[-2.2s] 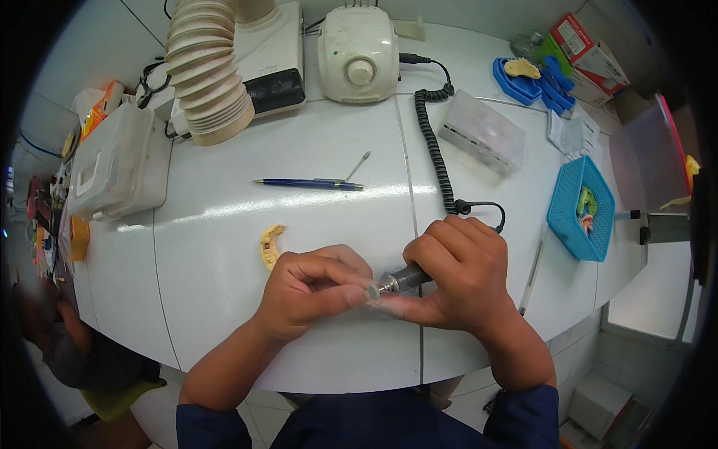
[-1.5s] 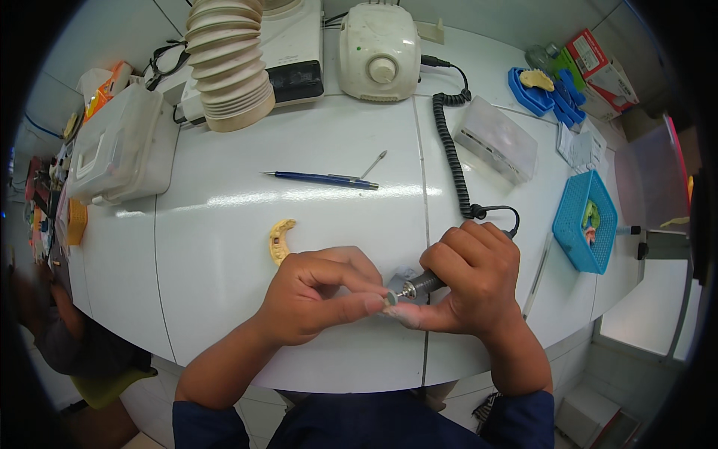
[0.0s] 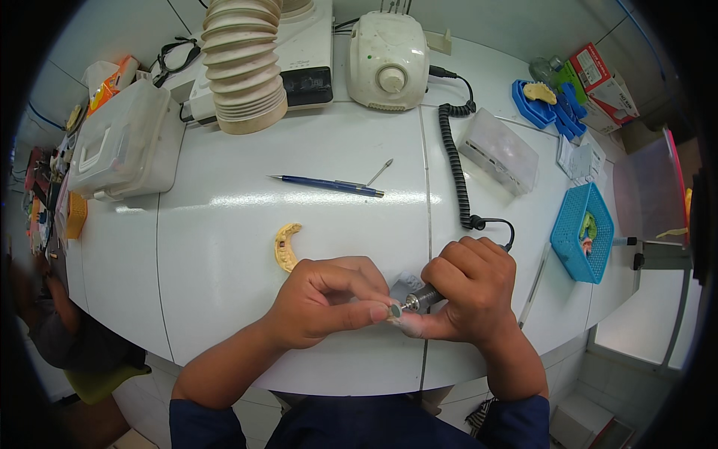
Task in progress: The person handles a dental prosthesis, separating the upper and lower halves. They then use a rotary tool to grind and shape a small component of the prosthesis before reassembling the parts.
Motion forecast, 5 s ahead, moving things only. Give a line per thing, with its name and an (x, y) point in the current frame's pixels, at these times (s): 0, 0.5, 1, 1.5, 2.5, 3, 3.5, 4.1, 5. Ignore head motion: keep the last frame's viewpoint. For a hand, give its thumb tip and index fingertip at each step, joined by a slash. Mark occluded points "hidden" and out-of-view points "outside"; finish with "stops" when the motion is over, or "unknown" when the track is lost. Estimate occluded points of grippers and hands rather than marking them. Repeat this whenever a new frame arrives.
gray rotary handpiece with grinding disc: (430, 295) (433, 293) (431, 299) (432, 299) (432, 300) (432, 303) (436, 302) (431, 307) (435, 311)
small tooth-colored dental crown: (392, 317) (393, 317) (392, 320) (392, 320) (393, 322) (392, 323) (392, 324) (393, 329) (391, 334)
left hand: (381, 317)/(385, 314) (381, 320)/(385, 316) (382, 318)/(386, 317) (384, 321)/(388, 317) (381, 325)/(390, 319) (384, 322)/(383, 323) (382, 330)/(387, 325) (382, 328)/(386, 325) (381, 342)/(385, 332)
right hand: (394, 306)/(442, 290) (393, 307)/(446, 290) (393, 307)/(446, 292) (393, 311)/(448, 294) (390, 315)/(450, 296) (392, 313)/(449, 297) (390, 319)/(451, 296) (391, 320)/(447, 298) (390, 327)/(448, 296)

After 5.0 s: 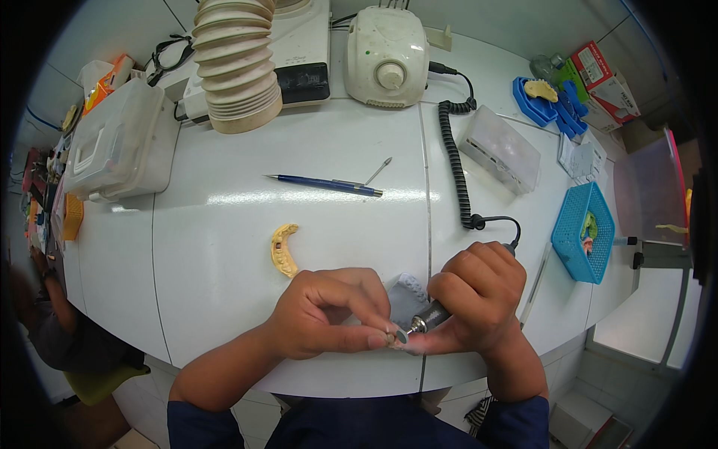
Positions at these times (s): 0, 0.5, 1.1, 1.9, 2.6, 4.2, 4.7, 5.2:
left hand: (380, 346)/(384, 336) (381, 344)/(385, 335) (383, 344)/(385, 336) (380, 339)/(385, 334) (377, 330)/(381, 330) (374, 322)/(377, 329) stops

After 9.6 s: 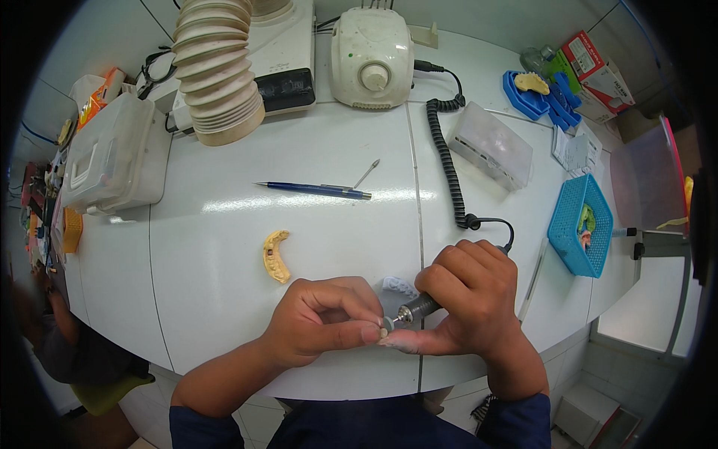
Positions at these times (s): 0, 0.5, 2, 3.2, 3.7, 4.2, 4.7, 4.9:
gray rotary handpiece with grinding disc: (424, 305) (422, 309) (422, 319) stops
left hand: (371, 336)/(373, 333) (371, 341)/(374, 333) (377, 356)/(377, 340) (379, 353)/(379, 341) (377, 342)/(378, 329) stops

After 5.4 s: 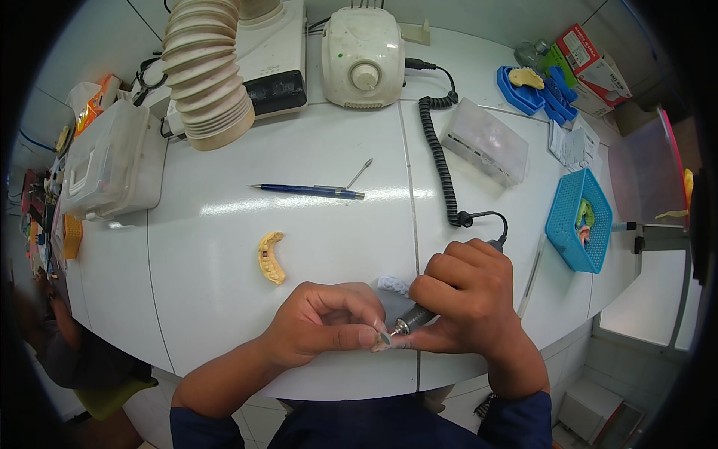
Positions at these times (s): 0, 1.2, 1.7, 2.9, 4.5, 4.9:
left hand: (371, 341)/(376, 333) (374, 339)/(375, 333) (373, 340)/(375, 332) (369, 349)/(348, 330) unknown

